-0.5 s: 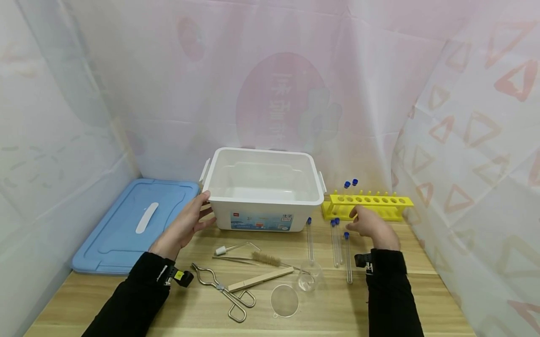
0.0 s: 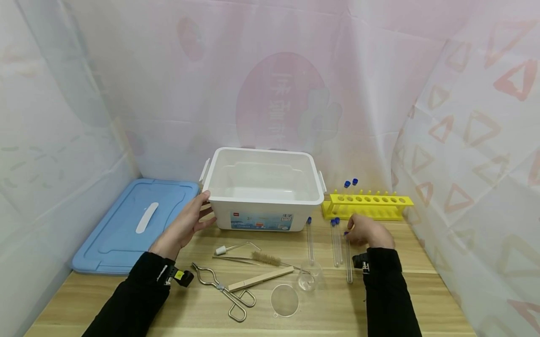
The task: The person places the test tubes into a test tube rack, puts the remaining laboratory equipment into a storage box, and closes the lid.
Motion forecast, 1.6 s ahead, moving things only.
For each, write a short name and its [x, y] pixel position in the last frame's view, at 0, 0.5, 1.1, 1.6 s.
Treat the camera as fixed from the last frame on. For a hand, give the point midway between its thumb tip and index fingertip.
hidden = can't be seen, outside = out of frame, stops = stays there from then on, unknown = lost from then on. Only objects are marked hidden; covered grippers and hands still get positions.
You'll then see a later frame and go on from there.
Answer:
clear test tube with blue cap: [348, 257] [352, 256] [357, 242] [361, 228]
right hand: [340, 234] [338, 237] [343, 223] [350, 204]

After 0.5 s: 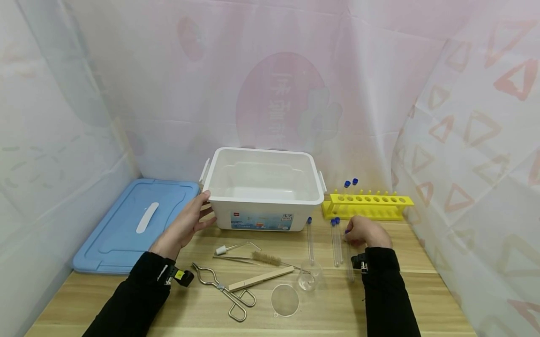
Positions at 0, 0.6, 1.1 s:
clear test tube with blue cap: [352, 256] [357, 242] [361, 228]
right hand: [338, 237] [343, 223] [350, 204]

